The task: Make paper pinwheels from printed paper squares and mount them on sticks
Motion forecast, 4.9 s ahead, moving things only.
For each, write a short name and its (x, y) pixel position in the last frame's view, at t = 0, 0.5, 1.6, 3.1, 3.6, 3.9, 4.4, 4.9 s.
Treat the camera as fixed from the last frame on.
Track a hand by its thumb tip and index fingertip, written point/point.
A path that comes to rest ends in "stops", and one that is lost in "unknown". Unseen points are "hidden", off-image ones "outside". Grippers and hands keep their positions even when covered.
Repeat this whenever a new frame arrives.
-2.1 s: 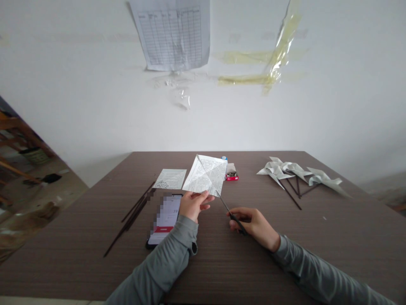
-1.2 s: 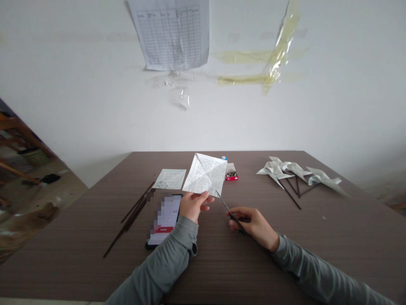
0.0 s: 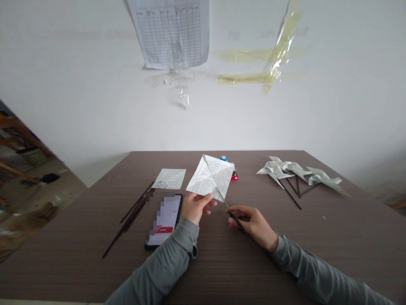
printed paper square with diagonal cuts: (211, 176) (212, 178) (215, 179) (227, 191) (228, 189) (224, 192) (228, 185) (225, 185)
black-handled scissors: (230, 213) (230, 211) (231, 211) (252, 193) (251, 194) (245, 198) (249, 194) (244, 196)
left hand: (214, 196)/(208, 196) (216, 196)/(209, 196) (219, 198)/(211, 197) (220, 202)/(215, 202) (228, 205)/(221, 200) (222, 203)/(216, 200) (232, 206)/(223, 203) (229, 207)/(225, 205)
right hand: (221, 223)/(224, 217) (221, 222)/(225, 218) (219, 219)/(224, 216) (243, 193)/(248, 189) (241, 196)/(247, 191) (235, 202)/(242, 196) (233, 198)/(245, 193) (229, 201)/(239, 196)

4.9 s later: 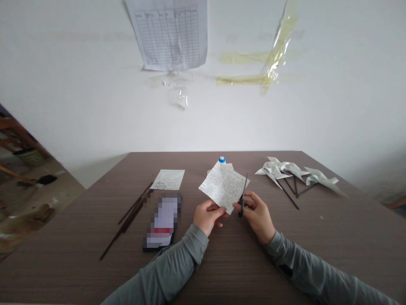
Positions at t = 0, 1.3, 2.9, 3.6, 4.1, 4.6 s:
printed paper square with diagonal cuts: (224, 186) (199, 177) (206, 176) (206, 177) (208, 178) (209, 179)
black-handled scissors: (243, 197) (227, 218) stops
left hand: (228, 208)/(224, 206) (212, 194)/(204, 196) (217, 197)/(207, 200) (217, 197)/(207, 200) (220, 198)/(211, 200) (217, 196)/(210, 197)
right hand: (228, 202)/(238, 197) (222, 227)/(221, 223) (221, 224)/(221, 220) stops

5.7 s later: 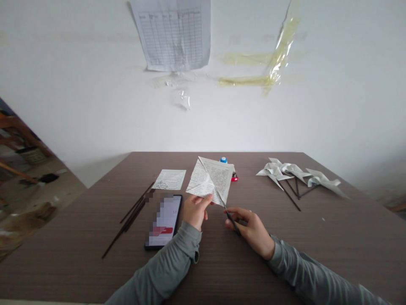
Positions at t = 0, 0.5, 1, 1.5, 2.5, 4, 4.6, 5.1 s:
printed paper square with diagonal cuts: (211, 180) (211, 181) (213, 183) (213, 182) (210, 196) (213, 196) (218, 200) (221, 207)
black-handled scissors: (228, 214) (228, 214) (229, 214) (229, 214) (240, 221) (216, 200) (214, 200) (197, 188)
left hand: (214, 195)/(208, 197) (215, 195)/(209, 197) (217, 197)/(211, 200) (216, 197)/(210, 199) (215, 201)/(210, 200) (212, 208)/(215, 205) (210, 211)/(212, 213) (193, 198)/(193, 202)
right hand: (220, 221)/(220, 216) (220, 220)/(220, 218) (220, 220)/(220, 218) (219, 220)/(221, 217) (230, 226)/(232, 221) (225, 202)/(219, 199) (230, 209)/(222, 208) (236, 209)/(232, 208)

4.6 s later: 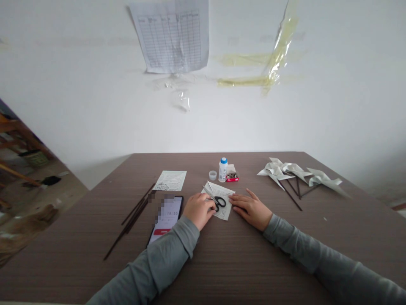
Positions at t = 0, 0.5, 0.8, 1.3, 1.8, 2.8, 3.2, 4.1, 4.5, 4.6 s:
printed paper square with diagonal cuts: (219, 200) (223, 207) stops
black-handled scissors: (216, 200) (199, 189) (197, 185) (195, 180) stops
glue bottle with blue top: (223, 169) (223, 169) (223, 169) (223, 169) (223, 169) (231, 172) (239, 182) (229, 193) stops
left hand: (212, 211)/(214, 213) (195, 198)/(195, 202) unknown
right hand: (231, 209)/(224, 208) (238, 209)/(234, 208) (238, 209)/(235, 209) (239, 209)/(234, 208) (240, 205)/(233, 202) (236, 172)/(224, 163) (226, 187)/(229, 188) (220, 199)/(226, 199) stops

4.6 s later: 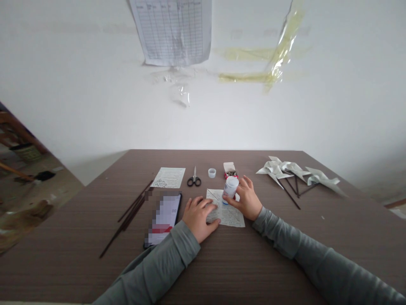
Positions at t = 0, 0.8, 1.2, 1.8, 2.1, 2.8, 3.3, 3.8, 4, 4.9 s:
printed paper square with diagonal cuts: (225, 208) (225, 208) (225, 208) (225, 208) (225, 208) (219, 203) stops
glue bottle with blue top: (230, 190) (239, 180) (231, 171) (222, 166) stops
left hand: (215, 220)/(216, 208) (213, 219)/(216, 206) (212, 217)/(216, 206) (211, 216)/(215, 205) (208, 215)/(213, 205) (206, 211)/(213, 206) (206, 212)/(214, 206) (205, 212)/(217, 204) (210, 211)/(219, 203) (214, 213)/(222, 206)
right hand: (220, 196)/(227, 198) (243, 181)/(233, 171) (233, 174)/(224, 168) (224, 169)/(215, 167) (226, 173)/(216, 168) (232, 212)/(222, 207) (230, 206)/(227, 210) (228, 205)/(224, 208) stops

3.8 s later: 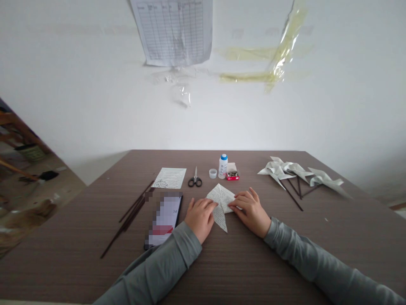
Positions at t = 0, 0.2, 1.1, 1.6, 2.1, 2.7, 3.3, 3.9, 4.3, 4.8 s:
left hand: (206, 213)/(218, 205) (211, 212)/(220, 204) (215, 214)/(223, 208) (214, 214)/(224, 206) (214, 215)/(223, 206) (216, 215)/(223, 205) (215, 215)/(223, 206) (204, 208)/(216, 198) stops
right hand: (229, 206)/(225, 209) (230, 206)/(224, 210) (229, 208)/(221, 209) (230, 208)/(222, 211) (230, 208)/(222, 209) (230, 209)/(222, 210) (229, 209)/(223, 209) (233, 206)/(222, 203) (235, 207)/(224, 202) (236, 194)/(226, 186)

